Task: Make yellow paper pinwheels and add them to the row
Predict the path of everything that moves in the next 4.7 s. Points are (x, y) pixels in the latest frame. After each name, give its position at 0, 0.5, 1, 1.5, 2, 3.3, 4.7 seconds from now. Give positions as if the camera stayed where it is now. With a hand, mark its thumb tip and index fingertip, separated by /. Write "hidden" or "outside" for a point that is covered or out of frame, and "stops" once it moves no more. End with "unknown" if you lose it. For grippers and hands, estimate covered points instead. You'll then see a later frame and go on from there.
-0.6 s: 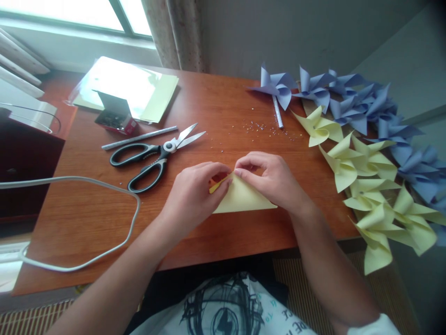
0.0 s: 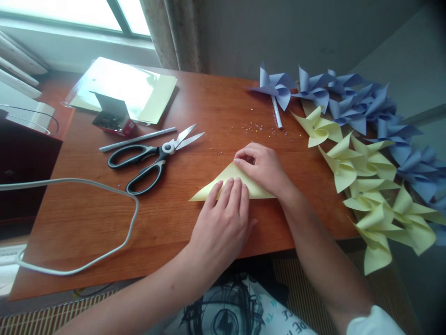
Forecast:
left hand: (252, 215)/(245, 187) (250, 215)/(244, 187) (249, 216)/(244, 187) (249, 220)/(248, 189) (266, 241)/(246, 196) (272, 255)/(252, 199) (224, 246)/(213, 202)
right hand: (237, 159)/(235, 164) (237, 159)/(235, 164) (236, 164)/(236, 167) (236, 164)/(236, 165) (236, 164)/(237, 166) (261, 196)/(258, 177) (246, 191)/(242, 180)

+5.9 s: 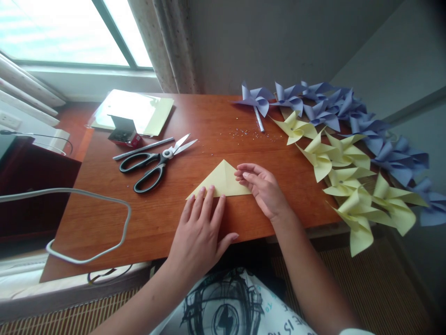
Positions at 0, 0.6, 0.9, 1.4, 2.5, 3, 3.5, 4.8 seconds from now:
yellow paper sheet: (224, 181) (224, 180) (226, 181) (228, 181) (226, 187) (234, 195) (234, 177) (230, 198)
left hand: (236, 233)/(224, 197) (244, 233)/(231, 195) (243, 233)/(234, 195) (235, 230)/(232, 197) (220, 187)/(222, 178) (223, 196)/(227, 185) (218, 190)/(218, 186) (230, 178)/(244, 184)
right hand: (242, 174)/(240, 169) (243, 178)/(241, 165) (242, 180)/(241, 166) (245, 181)/(243, 168) (253, 193)/(242, 175) (256, 171)/(257, 151) (264, 166)/(267, 164) (251, 164)/(250, 150)

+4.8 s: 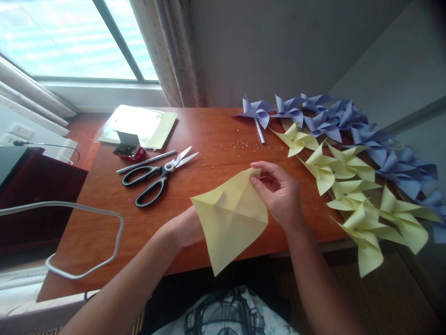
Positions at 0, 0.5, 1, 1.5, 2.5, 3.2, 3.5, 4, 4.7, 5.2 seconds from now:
yellow paper sheet: (231, 215) (235, 203) (232, 200) (232, 200) (227, 200) (224, 193) (230, 195) (236, 212) (233, 213) (222, 211)
left hand: (231, 195)/(245, 200) (225, 187)/(244, 183) (225, 190)/(241, 185) (232, 196)/(242, 192) (227, 191)/(235, 192) (221, 185)/(230, 187) (224, 186)/(230, 188) (235, 198)/(228, 204) (227, 201)/(221, 211) (213, 199)/(210, 209)
right hand: (252, 179)/(251, 166) (250, 171)/(247, 151) (246, 170)/(243, 148) (241, 170)/(235, 149) (236, 169)/(226, 161) (234, 192)/(221, 183) (250, 186)/(244, 175) (243, 188)/(242, 186) (240, 193)/(235, 194) (252, 191)/(249, 196)

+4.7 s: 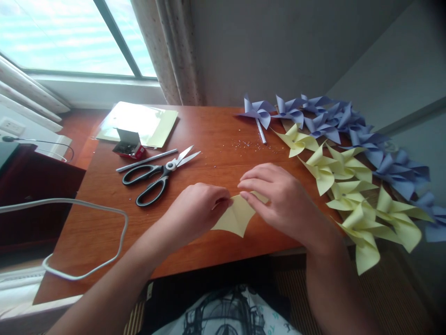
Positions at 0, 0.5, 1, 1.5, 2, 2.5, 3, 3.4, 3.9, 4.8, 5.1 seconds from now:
yellow paper sheet: (238, 213) (227, 211) (234, 206) (239, 207) (244, 207) (240, 191) (232, 206) (230, 207) (231, 207) (232, 205) (239, 205)
left hand: (231, 201)/(225, 211) (217, 199)/(214, 208) (201, 204)/(200, 189) (223, 205)/(225, 201) (234, 207)/(235, 212) (239, 202)/(237, 204) (239, 200)/(239, 199) (234, 199)/(229, 193) (235, 199)/(233, 194) (230, 194)/(229, 188) (230, 201)/(229, 197)
right hand: (244, 193)/(239, 194) (257, 191)/(253, 196) (269, 179)/(265, 183) (262, 174)/(258, 178) (257, 169)/(253, 156) (241, 193)/(236, 184) (238, 196)/(232, 186) (238, 196)/(232, 188) (238, 196)/(232, 190) (238, 198)/(234, 191) (242, 196)/(240, 190)

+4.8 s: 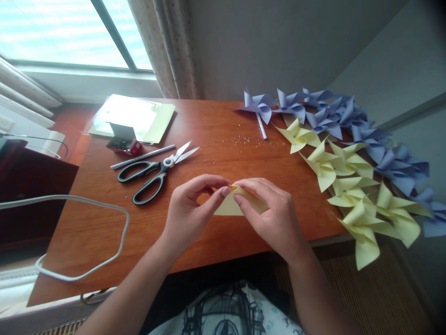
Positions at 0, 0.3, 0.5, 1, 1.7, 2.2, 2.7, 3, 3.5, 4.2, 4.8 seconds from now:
yellow paper sheet: (232, 203) (239, 203) (240, 202) (244, 197) (244, 198) (238, 214) (237, 209) (237, 211) (244, 206) stops
left hand: (230, 192)/(230, 186) (231, 199)/(230, 195) (230, 200)/(230, 203) (232, 198)/(226, 193) (227, 194)/(221, 197) (234, 206)/(232, 212) (234, 205)/(231, 208) (235, 205)/(232, 209) (231, 207)/(228, 211) (229, 208)/(229, 213) (232, 204)/(230, 211)
right hand: (239, 196)/(234, 189) (242, 194)/(241, 187) (242, 192)/(241, 187) (251, 182)/(250, 183) (256, 183)/(255, 182) (240, 195)/(240, 200) (241, 196)/(240, 197) (241, 196)/(241, 198) (250, 192)/(249, 194) (246, 193)/(246, 195) (243, 191)/(242, 196)

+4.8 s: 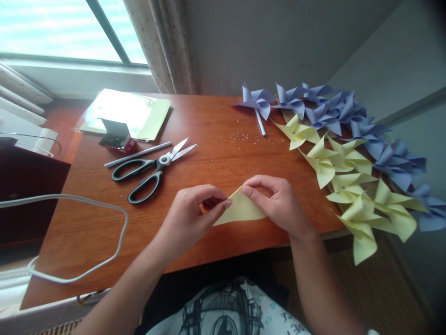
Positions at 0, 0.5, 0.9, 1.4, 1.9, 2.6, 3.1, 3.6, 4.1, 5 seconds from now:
yellow paper sheet: (240, 207) (233, 201) (226, 196) (221, 193) (221, 179) (205, 171) (216, 170) (220, 168) (216, 163) (208, 151)
black-handled scissors: (158, 165) (158, 165) (158, 165) (158, 165) (158, 165) (158, 165) (157, 165) (209, 186) (236, 188) (241, 177)
left hand: (230, 202)/(228, 209) (222, 195)/(220, 202) (215, 191)/(211, 198) (210, 189)/(208, 192) (197, 181)/(197, 181) (195, 175)/(189, 176) (166, 172)/(163, 161) (211, 191)/(204, 187) (232, 183)/(229, 181) (214, 153)/(211, 150)
right hand: (242, 189)/(241, 194) (241, 189)/(241, 194) (242, 192)/(245, 202) (244, 191)/(250, 202) (243, 184)/(245, 196) (240, 189)/(238, 187) (246, 187)/(245, 190) (251, 186)/(250, 188) (245, 189)/(243, 190) (245, 196)/(254, 183)

